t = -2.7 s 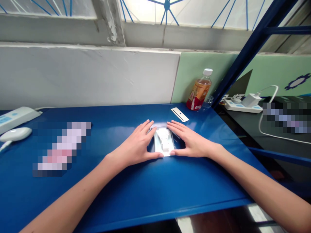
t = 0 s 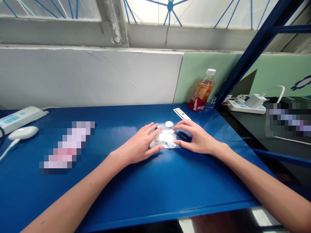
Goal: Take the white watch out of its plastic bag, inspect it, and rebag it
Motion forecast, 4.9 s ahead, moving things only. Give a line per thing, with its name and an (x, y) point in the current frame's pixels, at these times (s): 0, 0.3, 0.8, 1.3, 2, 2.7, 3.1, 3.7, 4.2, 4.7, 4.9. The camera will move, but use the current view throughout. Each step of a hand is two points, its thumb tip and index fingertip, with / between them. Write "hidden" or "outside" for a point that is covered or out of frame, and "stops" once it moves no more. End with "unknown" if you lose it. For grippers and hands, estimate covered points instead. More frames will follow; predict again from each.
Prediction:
left hand: (162, 147)/(163, 130) (160, 149)/(157, 129) (160, 152)/(154, 131) (160, 151)/(156, 130) (160, 150)/(157, 129) (159, 150)/(154, 129) (160, 150)/(154, 129) (160, 144)/(160, 132) (161, 148)/(161, 126) (160, 150)/(158, 131) (160, 150)/(158, 132)
right hand: (176, 143)/(172, 132) (175, 147)/(169, 128) (175, 147)/(169, 128) (175, 146)/(169, 126) (179, 144)/(171, 126) (176, 145)/(172, 123) (177, 147)/(171, 128) (177, 146)/(169, 134) (177, 132)/(175, 127) (176, 145)/(169, 128) (175, 151)/(169, 130)

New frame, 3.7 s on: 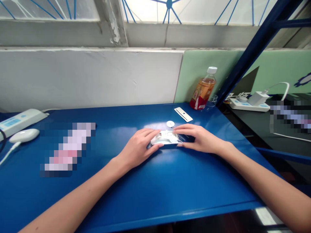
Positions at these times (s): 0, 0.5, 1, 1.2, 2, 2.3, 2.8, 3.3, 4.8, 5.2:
white wristwatch: (167, 137) (170, 136) (168, 139) (168, 139) (168, 139) (168, 139) (168, 140) (168, 138) (178, 128) (198, 122)
left hand: (162, 144)/(162, 132) (163, 148)/(162, 126) (162, 150)/(159, 131) (162, 150)/(159, 132) (163, 151)/(160, 131) (163, 151)/(160, 132) (161, 151)/(158, 133) (164, 148)/(161, 130) (163, 146)/(161, 130) (163, 149)/(162, 131)
right hand: (180, 146)/(171, 134) (179, 132)/(177, 126) (178, 145)/(171, 128) (177, 151)/(170, 129) (174, 145)/(173, 131) (177, 138)/(171, 132) (181, 135)/(171, 130) (178, 141)/(171, 135) (184, 132)/(179, 128) (195, 113)/(197, 120)

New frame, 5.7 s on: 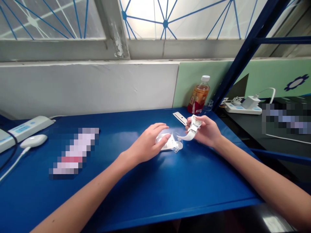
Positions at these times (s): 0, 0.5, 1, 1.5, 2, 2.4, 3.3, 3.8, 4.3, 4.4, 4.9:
white wristwatch: (193, 127) (196, 139) (160, 124) (162, 128) (162, 127) (162, 127) (163, 127) (162, 127) (164, 124) (167, 127) (165, 128)
clear plastic bag with white card and tag: (168, 142) (154, 140) stops
left hand: (168, 137)/(169, 130) (171, 141)/(175, 140) (167, 131)/(176, 139) (167, 134)/(178, 139) (165, 133)/(176, 139) (165, 133)/(175, 139) (166, 134)/(176, 141) (166, 134)/(176, 140) (168, 131)/(173, 133) (169, 133)/(176, 135) (171, 137)/(178, 139)
right hand: (194, 117)/(190, 123) (193, 124)/(189, 132) (159, 105)/(148, 109) (161, 113)/(148, 113) (163, 110)/(148, 115) (164, 109)/(148, 116) (172, 100)/(150, 115) (166, 107)/(148, 116) (164, 103)/(163, 109) (163, 103)/(163, 110) (159, 113)/(149, 114)

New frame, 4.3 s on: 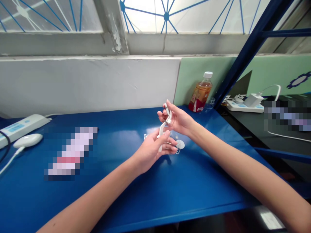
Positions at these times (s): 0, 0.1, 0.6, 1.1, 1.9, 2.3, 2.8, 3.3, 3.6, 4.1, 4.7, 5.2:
white wristwatch: (166, 122) (169, 125) (167, 126) (167, 127) (166, 126) (166, 126) (167, 124) (173, 115) (162, 118) (162, 123) (166, 126) (166, 126)
left hand: (170, 129)/(175, 132) (171, 131)/(179, 134) (173, 136)/(180, 138) (173, 137)/(181, 139) (170, 137)/(179, 138) (170, 137)/(179, 138) (167, 131)/(177, 136) (159, 125)/(173, 128) (168, 128)/(171, 122) (171, 130)/(175, 129) (171, 134)/(182, 142) (170, 133)/(180, 139)
right hand: (165, 100)/(164, 106) (164, 100)/(165, 108) (161, 110)/(150, 111) (161, 110)/(150, 114) (174, 98)/(150, 113) (174, 99)/(150, 113) (169, 105)/(162, 109) (172, 97)/(167, 102) (160, 108)/(156, 113) (160, 115)/(153, 113) (167, 100)/(147, 112) (172, 95)/(147, 110)

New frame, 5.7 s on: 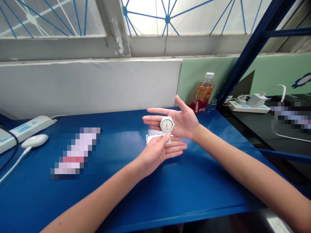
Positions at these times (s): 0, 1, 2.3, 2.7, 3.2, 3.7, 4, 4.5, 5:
white wristwatch: (167, 126) (167, 125) (175, 132) (179, 134) (180, 134) (177, 135) (175, 138) (174, 138) hidden
clear plastic bag with white card and tag: (157, 139) (157, 139) (157, 139) (168, 143) (167, 140) stops
left hand: (171, 132)/(181, 139) (170, 130)/(182, 140) (168, 138)/(172, 126) (175, 152)/(174, 129) (169, 146)/(170, 131) (169, 148)/(169, 135) (169, 148)/(169, 135) stops
right hand: (175, 96)/(148, 111) (176, 96)/(150, 112) (183, 133)/(175, 126) (185, 131)/(182, 129) (188, 131)/(185, 130) (184, 138)/(178, 133) (185, 140)/(178, 139) (183, 144)/(176, 136) (180, 149)/(173, 127)

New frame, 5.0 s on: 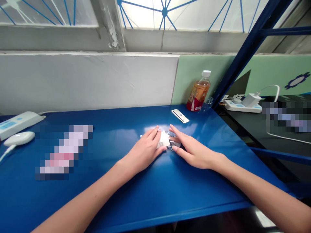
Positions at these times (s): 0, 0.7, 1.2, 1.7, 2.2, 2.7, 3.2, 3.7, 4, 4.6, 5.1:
clear plastic bag with white card and tag: (162, 139) (163, 140) (162, 141) (163, 141) (161, 140) (166, 143) (170, 147) (167, 148) (166, 147) (162, 145) (162, 145)
left hand: (166, 148)/(164, 132) (166, 148)/(160, 132) (165, 149)/(161, 132) (165, 148)/(161, 132) (166, 149)/(161, 133) (169, 150)/(168, 132) (170, 153)/(169, 124) (170, 161)/(168, 132) (169, 166)/(166, 132) (164, 165)/(162, 131) (160, 161)/(158, 129)
right hand: (174, 148)/(168, 126) (173, 144)/(166, 135) (172, 147)/(163, 136) (169, 154)/(164, 137) (174, 141)/(166, 135) (179, 137)/(173, 135) (176, 129)/(174, 132) (174, 155)/(168, 130) (175, 157)/(167, 130) (173, 160)/(167, 129) (173, 158)/(168, 126)

